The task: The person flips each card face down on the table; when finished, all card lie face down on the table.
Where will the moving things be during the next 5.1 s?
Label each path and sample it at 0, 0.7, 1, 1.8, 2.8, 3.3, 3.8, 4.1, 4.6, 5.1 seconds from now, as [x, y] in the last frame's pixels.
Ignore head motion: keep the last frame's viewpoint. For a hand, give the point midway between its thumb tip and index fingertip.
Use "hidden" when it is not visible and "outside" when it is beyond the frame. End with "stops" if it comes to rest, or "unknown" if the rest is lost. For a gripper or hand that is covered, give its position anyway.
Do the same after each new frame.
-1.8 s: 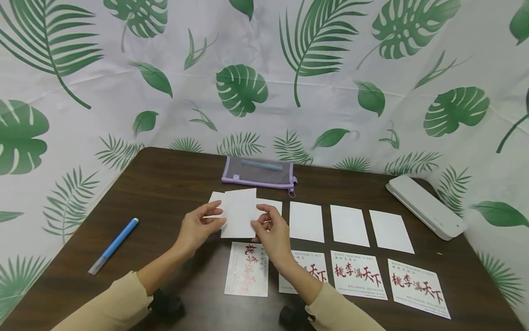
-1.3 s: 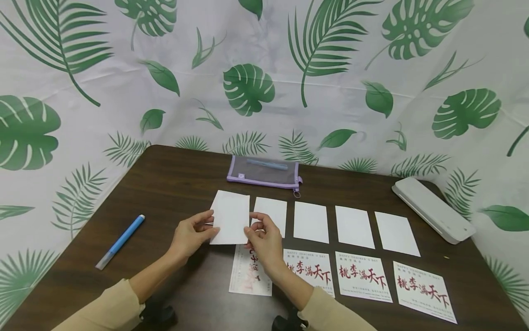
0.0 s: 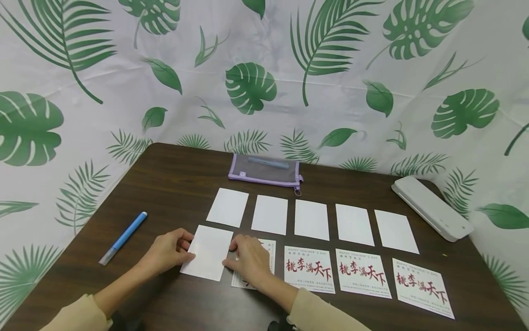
white card with red calligraphy: [253, 264] [253, 264] [253, 264] [254, 263] [269, 216] [272, 210] [268, 224] [261, 246] [255, 260] [254, 261]
left hand: [197, 249] [229, 241] [244, 245] [245, 244] [257, 208] [260, 198] [255, 222] [248, 241] [243, 256] [241, 257]
right hand: [230, 256] [271, 239] [273, 245] [275, 245] [261, 231] [288, 211] [288, 227] [280, 248] [277, 260] [277, 263]

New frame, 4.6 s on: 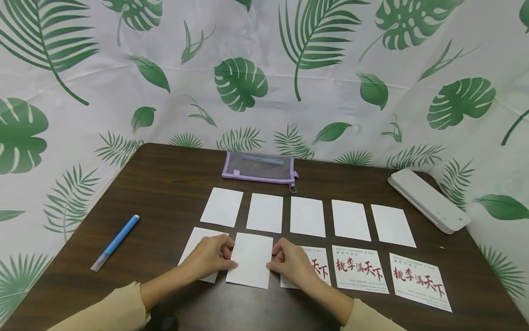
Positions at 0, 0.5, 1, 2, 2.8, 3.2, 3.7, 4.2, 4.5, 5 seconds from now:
white card with red calligraphy: [305, 268] [305, 268] [305, 268] [306, 267] [302, 235] [310, 214] [303, 211] [302, 218] [302, 236] [303, 264]
left hand: [237, 257] [235, 258] [255, 249] [289, 254] [285, 221] [292, 211] [296, 201] [282, 215] [284, 231] [284, 261]
right hand: [273, 260] [272, 262] [295, 246] [325, 254] [320, 227] [298, 230] [321, 214] [327, 219] [325, 237] [327, 264]

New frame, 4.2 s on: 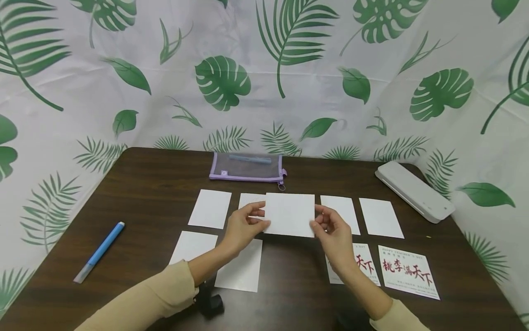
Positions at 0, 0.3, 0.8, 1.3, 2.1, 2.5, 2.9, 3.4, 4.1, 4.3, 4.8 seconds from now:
white card with red calligraphy: [289, 215] [290, 234] [293, 262] [293, 265] stops
white card with red calligraphy: [352, 264] [352, 264] [352, 264] [352, 264] [352, 264] [352, 264] [353, 262] [354, 263] [354, 258] [348, 244] [328, 216]
left hand: [270, 213] [272, 229] [273, 260] [269, 269] [288, 252] [321, 249] [334, 249] [334, 250] [336, 244] [332, 227] [312, 206]
right hand: [315, 215] [314, 234] [316, 260] [317, 264] [337, 237] [363, 240] [367, 247] [367, 248] [370, 240] [367, 229] [340, 216]

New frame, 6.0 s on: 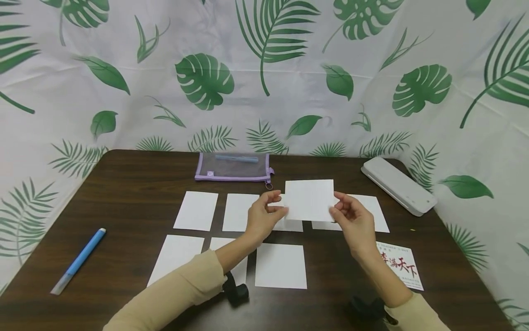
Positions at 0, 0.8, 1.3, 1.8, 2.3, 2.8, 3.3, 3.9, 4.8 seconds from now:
white card with red calligraphy: [309, 200] [329, 241] [335, 256] [337, 259] stops
white card with red calligraphy: [393, 265] [393, 265] [393, 265] [393, 265] [393, 265] [393, 265] [394, 263] [395, 266] [382, 239]
left hand: [287, 201] [309, 241] [314, 259] [313, 267] [326, 254] [365, 249] [375, 248] [373, 251] [361, 223]
right hand: [334, 201] [351, 238] [356, 251] [358, 259] [375, 245] [407, 251] [410, 254] [413, 255] [407, 224]

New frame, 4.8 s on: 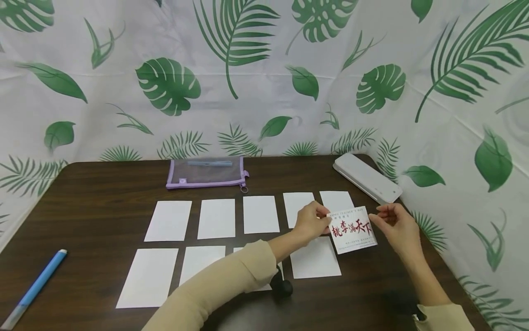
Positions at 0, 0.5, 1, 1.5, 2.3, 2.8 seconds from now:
white card with red calligraphy: [352, 230] [343, 209] [346, 201] [348, 212] [366, 239] [366, 248]
left hand: [333, 217] [331, 205] [325, 198] [328, 213] [349, 243] [348, 260]
right hand: [375, 215] [339, 225] [371, 203] [373, 209] [386, 233] [387, 243]

